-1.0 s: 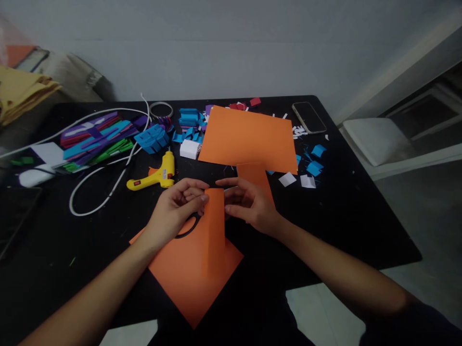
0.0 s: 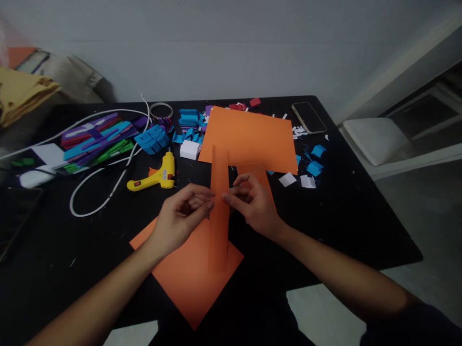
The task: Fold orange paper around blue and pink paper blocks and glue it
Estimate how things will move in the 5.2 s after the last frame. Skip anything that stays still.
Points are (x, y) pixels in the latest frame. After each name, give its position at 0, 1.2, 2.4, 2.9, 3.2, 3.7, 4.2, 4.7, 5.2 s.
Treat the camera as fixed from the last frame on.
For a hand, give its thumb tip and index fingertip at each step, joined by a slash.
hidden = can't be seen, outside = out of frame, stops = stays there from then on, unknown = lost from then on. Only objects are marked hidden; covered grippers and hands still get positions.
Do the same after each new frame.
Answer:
folded orange paper strip: (219, 205) (218, 205) (237, 175) (242, 170) (243, 171) (238, 172) (231, 179) stops
black-handled scissors: hidden hidden (204, 204) (193, 198) (190, 198) (187, 197) (194, 201) stops
left hand: (217, 203)/(214, 198) (211, 209)/(213, 211) (189, 215)/(181, 215) (180, 215)/(172, 219) unknown
right hand: (222, 195)/(235, 187) (223, 202)/(225, 205) (234, 183)/(231, 166) (239, 184)/(236, 155) (238, 184)/(236, 154) (237, 188)/(233, 157) (231, 197)/(227, 166) stops

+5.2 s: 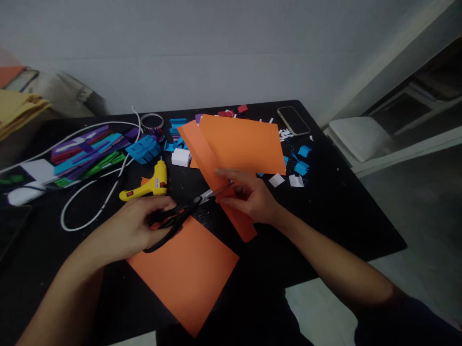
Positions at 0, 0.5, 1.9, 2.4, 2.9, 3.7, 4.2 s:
folded orange paper strip: (219, 184) (219, 184) (223, 217) (206, 218) (206, 213) (200, 233) (208, 217)
black-handled scissors: (189, 208) (188, 207) (197, 191) (199, 187) stops
left hand: (178, 222)/(174, 224) (175, 223)/(173, 224) (195, 209)/(182, 216) (206, 207)/(205, 206) (211, 217)/(213, 206) (212, 209)/(218, 218) (218, 224)/(217, 217)
right hand: (220, 203)/(215, 172) (220, 203)/(214, 172) (217, 205)/(224, 195) (209, 215)/(213, 206) (212, 213)/(221, 202) (212, 219)/(209, 200) (213, 212)/(216, 196)

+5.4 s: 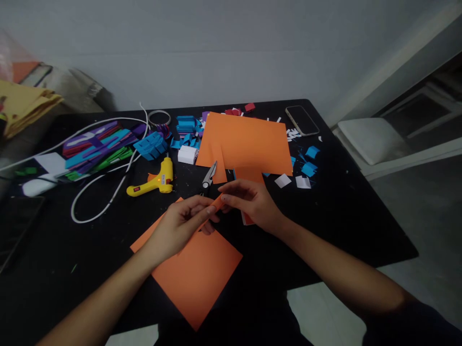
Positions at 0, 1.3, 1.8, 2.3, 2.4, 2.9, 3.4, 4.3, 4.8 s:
folded orange paper strip: (208, 213) (209, 213) (203, 222) (202, 221) (199, 224) (198, 230) (195, 232) (195, 236) (196, 238)
right hand: (220, 199)/(220, 192) (216, 204)/(219, 200) (216, 206)/(218, 200) (217, 206)/(218, 197) (216, 206)/(219, 197) (214, 210)/(217, 209) (215, 214)/(215, 203) (215, 217)/(214, 208) (217, 216)/(216, 209)

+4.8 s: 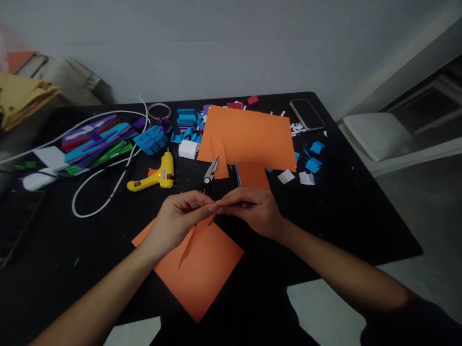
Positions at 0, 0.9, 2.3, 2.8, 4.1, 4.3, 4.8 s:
folded orange paper strip: (197, 234) (198, 234) (199, 236) (203, 233) (214, 202) (214, 203) (219, 219)
left hand: (222, 207)/(218, 208) (222, 206)/(217, 209) (221, 206)/(219, 210) (219, 202)/(217, 211) (207, 202)/(202, 210) (210, 199)/(208, 201) (212, 206)/(210, 210)
right hand: (218, 212)/(217, 205) (217, 212)/(216, 205) (217, 211)/(220, 209) (219, 207)/(223, 207) (225, 195)/(229, 190) (218, 203)/(222, 200) (216, 218)/(217, 216)

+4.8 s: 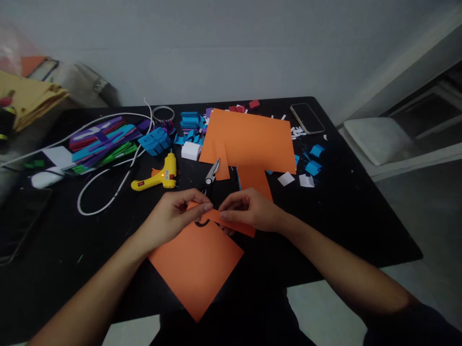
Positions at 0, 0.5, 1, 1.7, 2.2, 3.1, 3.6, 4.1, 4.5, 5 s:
folded orange paper strip: (220, 218) (214, 222) (213, 232) (213, 229) (212, 225) (213, 234) (216, 234) (223, 239) (222, 237) (224, 233)
left hand: (214, 206)/(211, 210) (219, 206)/(210, 214) (221, 212)/(216, 220) (222, 213)/(217, 218) (219, 209)/(222, 198) (215, 203)/(214, 209) (215, 202)/(212, 209) (216, 201)/(211, 207) (215, 197)/(206, 206) (221, 203)/(211, 212)
right hand: (217, 217)/(218, 215) (212, 231)/(216, 221) (218, 204)/(222, 203) (219, 201)/(222, 203) (223, 195)/(224, 196) (219, 201)/(222, 205) (214, 211)/(222, 216) (211, 219)/(219, 219) (212, 218)/(218, 219) (213, 215)/(219, 219)

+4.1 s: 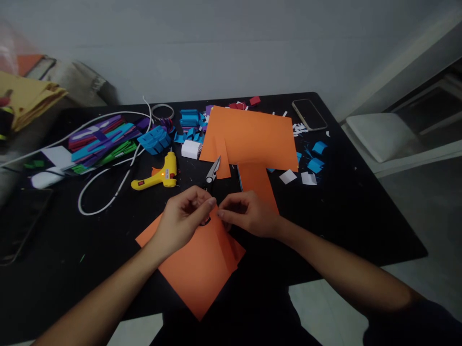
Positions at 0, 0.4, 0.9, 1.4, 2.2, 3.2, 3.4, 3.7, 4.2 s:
folded orange paper strip: (224, 238) (223, 236) (225, 232) (226, 223) (224, 219) (225, 219) (225, 220) (224, 218) (221, 215)
left hand: (217, 199)/(212, 206) (215, 196)/(207, 205) (222, 202)/(212, 211) (217, 197)/(207, 210) (221, 204)/(211, 215) (220, 206)/(208, 217) (220, 204)/(207, 218) (217, 202)/(203, 216) (214, 199)/(200, 214)
right hand: (212, 219)/(220, 218) (213, 217)/(219, 218) (214, 214)/(221, 218) (215, 214)/(218, 218) stops

